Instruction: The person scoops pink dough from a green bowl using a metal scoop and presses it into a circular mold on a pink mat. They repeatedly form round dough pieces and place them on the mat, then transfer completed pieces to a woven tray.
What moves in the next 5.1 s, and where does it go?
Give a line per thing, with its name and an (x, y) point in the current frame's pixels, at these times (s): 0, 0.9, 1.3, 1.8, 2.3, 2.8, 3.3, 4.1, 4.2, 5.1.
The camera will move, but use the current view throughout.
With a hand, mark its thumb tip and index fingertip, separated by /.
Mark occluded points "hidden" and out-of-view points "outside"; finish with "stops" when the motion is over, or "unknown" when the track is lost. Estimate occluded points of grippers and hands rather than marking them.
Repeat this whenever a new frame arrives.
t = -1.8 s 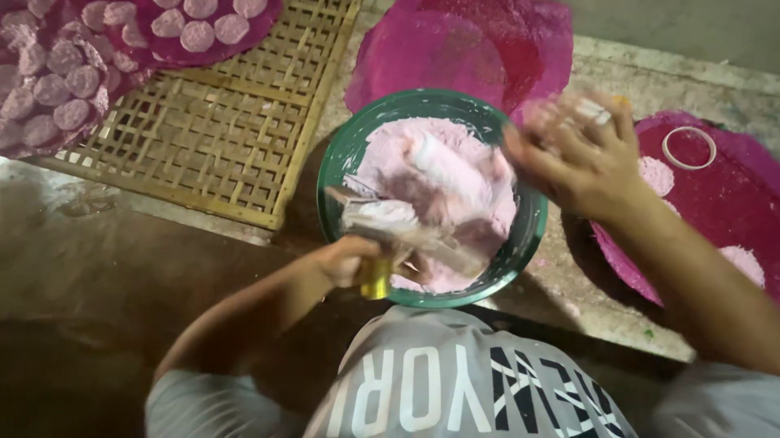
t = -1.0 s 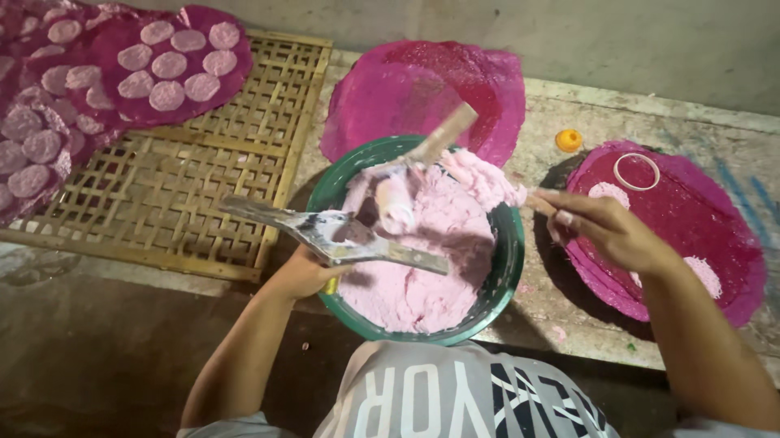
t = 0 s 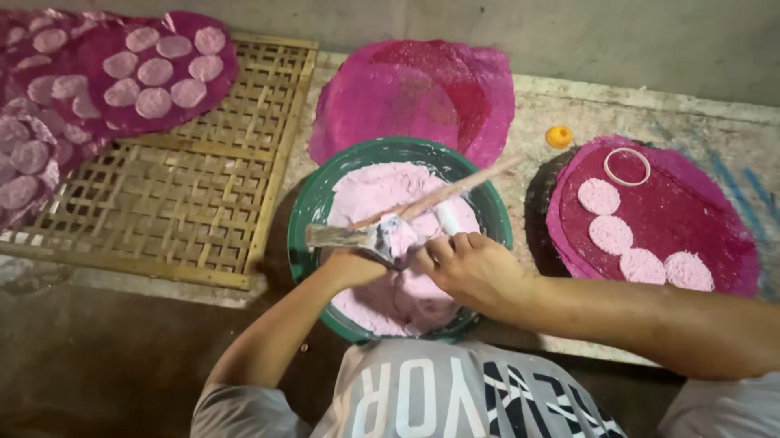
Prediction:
wooden press holder with brass barrel: (378, 241) (362, 196) (379, 210) (386, 226) (391, 228) (354, 198) (343, 172) (652, 295) (681, 302) (773, 254)
wooden press plunger with white piston: (433, 201) (371, 100) (420, 130) (441, 188) (441, 180) (380, 117) (362, 110) outside outside outside
wooden-handled dough knife: (420, 247) (418, 223) (446, 209) (422, 239) (440, 231) (411, 231) (416, 250) (408, 254) stops
round pink mesh mat: (652, 225) (652, 225) (652, 225) (652, 225) (652, 225) (652, 225) (652, 225) (652, 225) (652, 225) (629, 233)
left hand: (397, 237)/(401, 218) (379, 180)/(364, 145) (370, 190)/(355, 139) (423, 245)/(409, 203) (415, 237)/(413, 188) (384, 195)/(366, 158) (370, 172)/(352, 149) (678, 334)/(672, 312) (715, 342)/(707, 319) (541, 205)/(529, 198)
right hand: (452, 260)/(437, 246) (440, 246)/(431, 221) (474, 223)/(459, 205) (453, 236)/(455, 227) (458, 252)/(452, 235) (439, 253)/(429, 229) (449, 279)/(435, 256) outside outside outside/(745, 288)

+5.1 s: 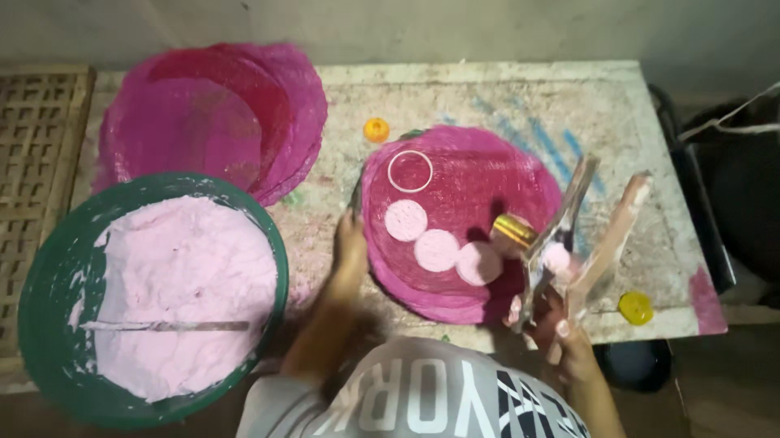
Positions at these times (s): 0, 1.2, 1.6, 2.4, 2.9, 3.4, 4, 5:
wooden press holder with brass barrel: (545, 247) (449, 248) (387, 251) (363, 222) (369, 240) (364, 223) (491, 202) (476, 235)
wooden press plunger with white piston: (597, 268) (490, 250) (418, 224) (389, 214) (390, 223) (387, 213) (529, 209) (507, 223)
white ring mold: (409, 172) (380, 237) (373, 247) (373, 247) (373, 247) (373, 247) (383, 243) (419, 217)
round pink mesh mat: (461, 223) (436, 211) stops
left hand: (359, 215)/(354, 206) (390, 232)/(363, 186) (306, 162)/(336, 166) (309, 165)/(323, 172) (310, 178)/(324, 182) (305, 162)/(323, 169) (384, 271)/(377, 209) (422, 154)/(456, 149)
right hand: (563, 328)/(532, 282) (495, 300)/(465, 282) (454, 244)/(444, 280) (414, 229)/(437, 255) (417, 237)/(434, 269) (408, 230)/(417, 239) (530, 256)/(500, 243) (536, 255)/(515, 278)

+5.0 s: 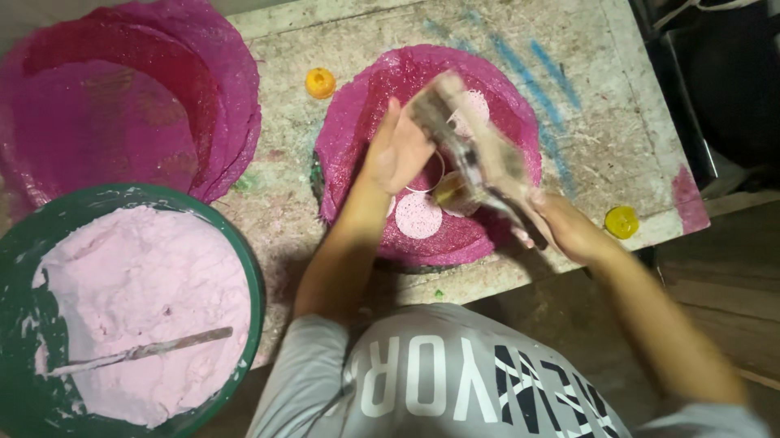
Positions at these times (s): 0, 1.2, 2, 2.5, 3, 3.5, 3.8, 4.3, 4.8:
wooden press holder with brass barrel: (469, 183) (397, 166) (358, 349) (96, 419) outside outside outside outside outside
wooden press plunger with white piston: (500, 164) (414, 147) (431, 358) outside outside outside outside outside outside
wooden-handled dough knife: (144, 352) (144, 352) (144, 352) (112, 370) (81, 387) (42, 292) (85, 258) (56, 367) outside
left hand: (400, 106)/(434, 90) (315, 94)/(340, 113) (407, 339)/(403, 321) outside/(204, 431) outside/(4, 356) outside outside outside outside
right hand: (537, 194)/(515, 220) (445, 157)/(454, 169) (470, 366)/(481, 282) outside/(357, 412) (118, 384)/(99, 365) (100, 305)/(88, 286) (120, 271)/(108, 256) (96, 353)/(83, 338) (23, 380)/(4, 358)

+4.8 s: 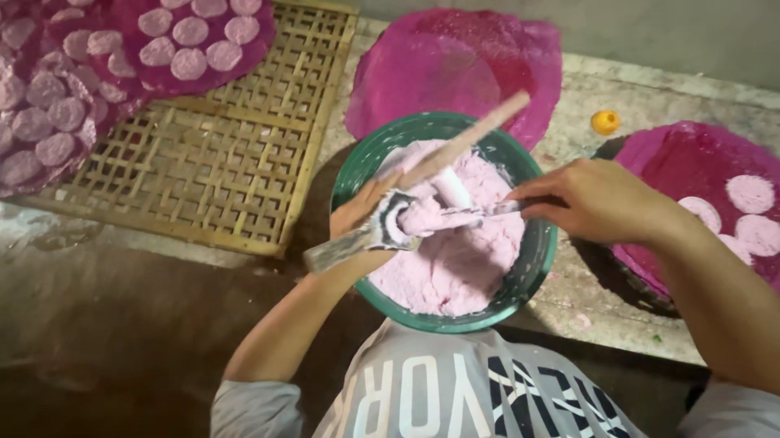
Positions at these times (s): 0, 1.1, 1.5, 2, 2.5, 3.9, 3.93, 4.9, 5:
wooden press holder with brass barrel: (390, 225) (405, 179) (432, 197) (413, 207) (383, 193) (515, 214) (536, 226) outside outside
wooden press plunger with white piston: (439, 162) (429, 88) (484, 142) (482, 159) (432, 107) (632, 156) (676, 173) outside outside
wooden-handled dough knife: (487, 212) (464, 198) (481, 194) (483, 209) (448, 187) (396, 257) stops
left hand: (404, 215)/(404, 203) (420, 167)/(373, 118) (438, 190)/(441, 147) (438, 205)/(440, 183) (411, 183)/(405, 154) (509, 245)/(516, 252) (528, 255)/(536, 260) outside outside
right hand: (522, 215)/(500, 198) (477, 228)/(474, 197) (504, 213)/(499, 207) (527, 241)/(520, 225) (477, 224)/(466, 205) (651, 202)/(609, 183) (689, 209)/(642, 179) outside outside

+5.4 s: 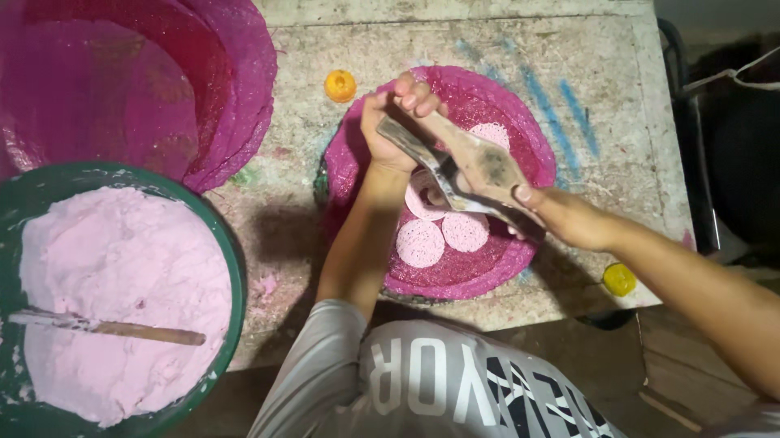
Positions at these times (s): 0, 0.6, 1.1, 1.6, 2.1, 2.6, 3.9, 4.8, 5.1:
wooden press holder with brass barrel: (445, 180) (445, 170) (498, 153) (591, 203) (615, 219) (586, 198) (403, 216) (424, 202) (417, 194)
wooden press plunger with white piston: (485, 164) (485, 153) (545, 161) (635, 232) (663, 252) (639, 227) (424, 190) (447, 177) (441, 175)
white ring mold: (429, 195) (429, 195) (431, 192) (440, 199) (401, 148) (411, 201) (411, 211) stops
round pink mesh mat: (439, 183) (439, 183) (439, 183) (439, 183) (448, 193) (455, 190) stops
left hand: (382, 96)/(397, 97) (384, 71)/(422, 69) (403, 206)/(415, 171) (452, 226)/(428, 156) (356, 151)/(360, 142) (421, 235)/(396, 169) (311, 132)/(335, 146) (342, 114)/(362, 130) (330, 109)/(354, 123)
right hand: (522, 189)/(509, 225) (515, 188)/(494, 208) (568, 211)/(530, 192) (627, 280)/(582, 252) (648, 300)/(584, 250) (627, 276)/(571, 230) (462, 202)/(484, 251) (476, 194)/(493, 228) (469, 190)/(474, 219)

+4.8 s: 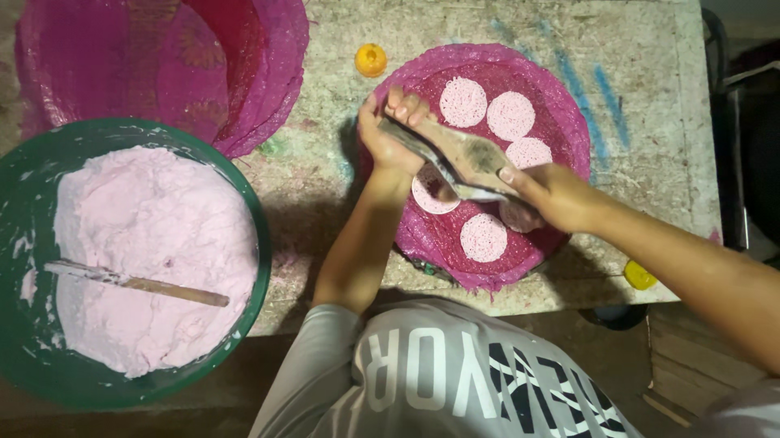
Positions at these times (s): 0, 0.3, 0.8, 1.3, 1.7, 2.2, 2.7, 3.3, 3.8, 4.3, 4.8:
wooden press holder with brass barrel: (448, 180) (441, 173) (467, 146) (618, 172) (547, 178) (246, 418) outside (44, 321) outside outside (46, 337)
wooden press plunger with white piston: (473, 156) (466, 153) (508, 147) (662, 167) (590, 178) outside outside (79, 219) outside outside (79, 281)
wooden-handled dough knife: (136, 283) (136, 283) (136, 283) (136, 283) (136, 283) (136, 283) (136, 283) (136, 283) (198, 262) (213, 362) (90, 337)
white ring mold: (436, 190) (436, 190) (436, 190) (438, 149) (421, 162) stops
left hand: (369, 89)/(388, 106) (357, 84)/(381, 98) (433, 188)/(415, 131) (440, 179)/(422, 99) (478, 225)/(488, 161) outside/(298, 411) outside (66, 349)/(93, 320) (30, 298)/(3, 282) (9, 308)/outside (106, 330)/(55, 288)
right hand: (502, 173)/(516, 209) (494, 169)/(496, 201) (548, 205)/(512, 199) (659, 235)/(609, 197) (582, 254)/(555, 233) outside/(321, 399) outside (100, 300)/(52, 283) (215, 289)/(193, 267) (237, 375)/(223, 355) (116, 345)/(117, 324)

